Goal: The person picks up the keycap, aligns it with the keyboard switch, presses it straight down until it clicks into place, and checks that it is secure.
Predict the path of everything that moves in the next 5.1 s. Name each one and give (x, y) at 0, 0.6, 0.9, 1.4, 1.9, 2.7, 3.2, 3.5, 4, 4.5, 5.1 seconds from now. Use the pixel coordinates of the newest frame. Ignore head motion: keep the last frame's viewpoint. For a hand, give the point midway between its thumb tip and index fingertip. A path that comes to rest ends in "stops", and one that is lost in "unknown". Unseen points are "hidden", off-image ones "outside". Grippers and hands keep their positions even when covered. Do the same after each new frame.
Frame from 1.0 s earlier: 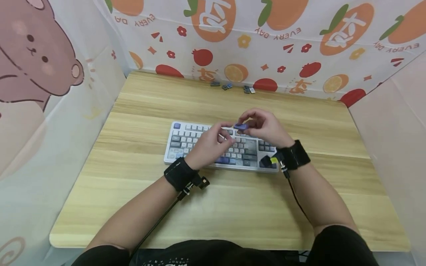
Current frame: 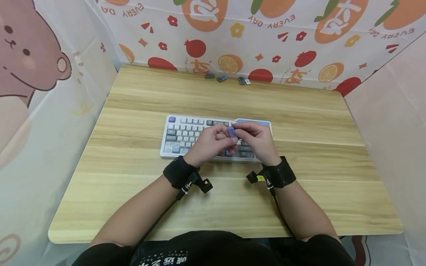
wide purple keycap: (232, 132) (240, 138) (250, 130) (246, 132) stops
white keycap: (248, 81) (248, 81) (248, 81) (248, 81) (248, 81) (248, 81) (248, 81) (248, 81) (246, 84) (248, 103) (241, 121)
left hand: (224, 139) (225, 146) (224, 146) (224, 145) (223, 146) (226, 150) (222, 156) (222, 158) (221, 158) (222, 157) (226, 127)
right hand: (224, 128) (231, 136) (240, 130) (235, 134) (234, 134) (234, 135) (233, 129) (235, 89) (235, 88) (237, 100) (233, 119)

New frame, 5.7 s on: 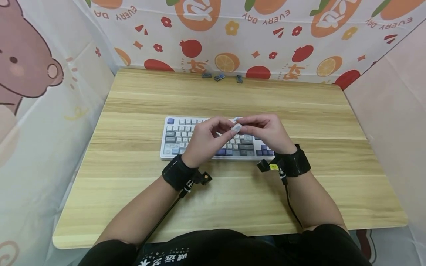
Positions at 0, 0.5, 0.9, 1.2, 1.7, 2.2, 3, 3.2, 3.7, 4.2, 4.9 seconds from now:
white keycap: (237, 128) (243, 132) (241, 132) (247, 131) (249, 135) stops
gray keycap: (240, 81) (240, 81) (240, 81) (240, 81) (240, 81) (240, 81) (240, 81) (240, 81) (239, 82) (241, 94) (240, 121)
left hand: (225, 128) (229, 130) (230, 132) (233, 131) (225, 127) (225, 128) (223, 147) (222, 151) (221, 154) (221, 154) (225, 124)
right hand: (228, 125) (231, 125) (231, 132) (238, 131) (239, 136) (238, 137) (235, 134) (230, 109) (228, 85) (229, 97) (230, 120)

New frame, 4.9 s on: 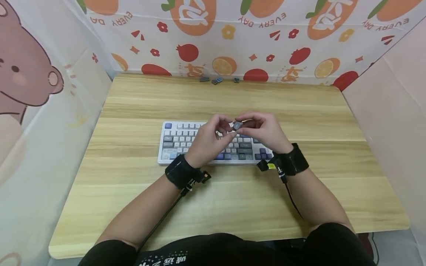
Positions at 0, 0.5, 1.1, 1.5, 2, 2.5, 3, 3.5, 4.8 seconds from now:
gray keycap: (238, 126) (237, 135) (248, 148) (251, 155) stops
gray keycap: (236, 80) (236, 80) (236, 80) (236, 80) (236, 80) (236, 80) (236, 80) (236, 80) (233, 101)
left hand: (222, 129) (223, 132) (236, 147) (234, 151) (239, 155) (230, 154) (184, 151) (179, 153) (179, 154)
right hand: (227, 125) (226, 136) (236, 149) (240, 156) (241, 157) (241, 155) (240, 158) (226, 105) (224, 105)

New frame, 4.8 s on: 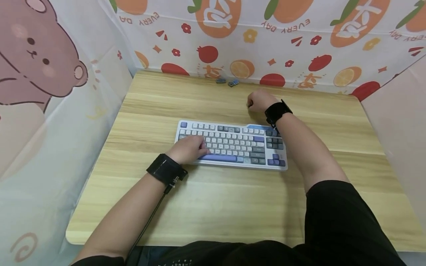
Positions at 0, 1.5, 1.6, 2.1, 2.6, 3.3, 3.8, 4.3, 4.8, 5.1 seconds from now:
gray keycap: (250, 104) (246, 144) (246, 145) (251, 156) stops
left hand: (195, 153) (235, 143) (234, 146) (239, 155) (238, 150) (233, 155) (234, 155) stops
right hand: (240, 107) (235, 139) (234, 144) (239, 156) stops

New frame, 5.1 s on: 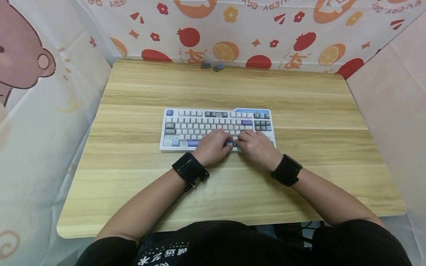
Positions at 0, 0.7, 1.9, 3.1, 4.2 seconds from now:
gray keycap: (216, 69) (216, 69) (213, 70) (228, 110) (205, 131)
left hand: (221, 144) (221, 146) (219, 151) (219, 138) (192, 129)
right hand: (226, 143) (226, 149) (199, 79) (213, 109) (195, 133)

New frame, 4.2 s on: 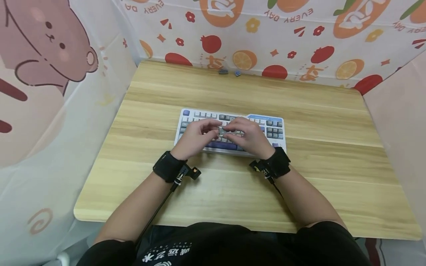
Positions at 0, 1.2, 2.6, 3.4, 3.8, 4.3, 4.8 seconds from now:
gray keycap: (222, 132) (186, 138) (196, 141) stops
light blue keycap: (238, 73) (238, 73) (238, 73) (238, 73) (238, 73) (237, 75) (235, 85)
left hand: (210, 128) (175, 135) (185, 141) (184, 148) (185, 151) stops
right hand: (212, 133) (214, 136) (216, 142) (228, 100) (227, 82) (224, 80) (225, 87)

